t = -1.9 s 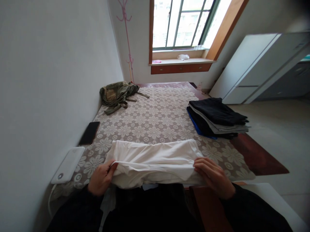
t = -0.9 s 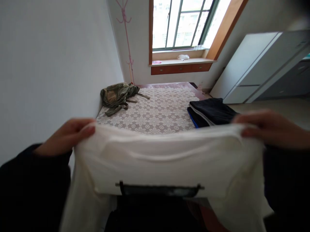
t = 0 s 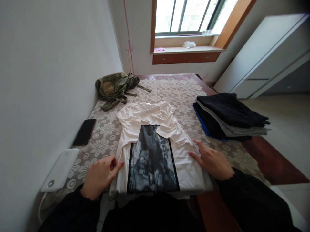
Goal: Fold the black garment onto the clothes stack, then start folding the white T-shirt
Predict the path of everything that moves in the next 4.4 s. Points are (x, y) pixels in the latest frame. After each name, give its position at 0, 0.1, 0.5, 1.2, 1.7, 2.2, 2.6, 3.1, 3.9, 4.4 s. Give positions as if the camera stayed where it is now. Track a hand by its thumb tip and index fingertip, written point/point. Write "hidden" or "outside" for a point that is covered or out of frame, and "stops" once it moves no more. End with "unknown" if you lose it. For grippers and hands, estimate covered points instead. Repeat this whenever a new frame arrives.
left hand: (124, 162)/(116, 168) (124, 162)/(117, 169) (101, 161)/(98, 171) (110, 190)/(101, 201) (117, 198)/(115, 216) (113, 208)/(113, 210) (145, 165)/(150, 155) (115, 131)/(116, 120) (122, 111)/(121, 108) (125, 105)/(125, 104)
right hand: (192, 152)/(192, 142) (193, 151)/(193, 143) (206, 151)/(203, 145) (210, 195)/(215, 203) (205, 197)/(206, 207) (215, 211)/(218, 217) (169, 168)/(159, 156) (178, 129)/(175, 119) (170, 105)/(171, 103) (176, 102)/(176, 102)

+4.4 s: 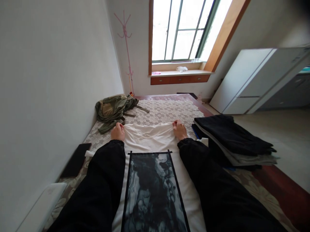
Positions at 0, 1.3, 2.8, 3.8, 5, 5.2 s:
left hand: (122, 127)/(122, 126) (129, 131)/(132, 128) (135, 133)/(134, 128) (138, 135)/(133, 128) (141, 136)/(135, 127) (142, 138)/(135, 127)
right hand: (174, 125)/(174, 123) (166, 129)/(164, 126) (160, 132)/(163, 126) (159, 134)/(164, 127) (156, 138)/(162, 127) (156, 140)/(162, 128)

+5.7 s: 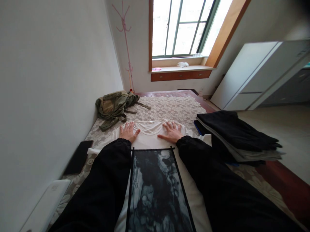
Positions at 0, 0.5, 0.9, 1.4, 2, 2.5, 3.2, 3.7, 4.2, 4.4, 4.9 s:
white T-shirt with dark print: (154, 169) (155, 169) (153, 174) (152, 173) (156, 173) (142, 177) (140, 182) (155, 176) (166, 178) (168, 177) (165, 176)
left hand: (139, 130)/(134, 123) (133, 137)/(130, 129) (98, 152)/(92, 148) (105, 139)/(104, 142) (119, 169)/(115, 163) (110, 176)/(114, 172) (98, 178)/(106, 173) (133, 166)/(131, 155) (184, 150)/(184, 140) (183, 150)/(184, 140) (181, 142)/(178, 138)

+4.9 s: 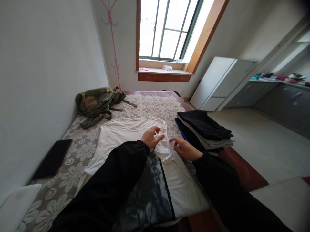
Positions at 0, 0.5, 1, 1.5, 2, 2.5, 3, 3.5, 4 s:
white T-shirt with dark print: (149, 168) (148, 165) (143, 164) (144, 165) (145, 167) (147, 168) (146, 175) (142, 165) (140, 166)
left hand: (163, 136)/(161, 133) (158, 140)/(157, 140) (151, 139)/(150, 135) (150, 139)/(152, 138) (149, 139)/(151, 137) (155, 141)/(158, 136) (155, 144)/(155, 134) (125, 125)/(123, 122) (114, 133)/(111, 126)
right hand: (175, 146)/(168, 142) (162, 130)/(160, 126) (163, 131)/(158, 124) (161, 126)/(159, 123) (183, 157)/(181, 158) (188, 159)/(182, 159) (157, 131)/(156, 125) (157, 129)/(159, 123) (160, 128)/(160, 122)

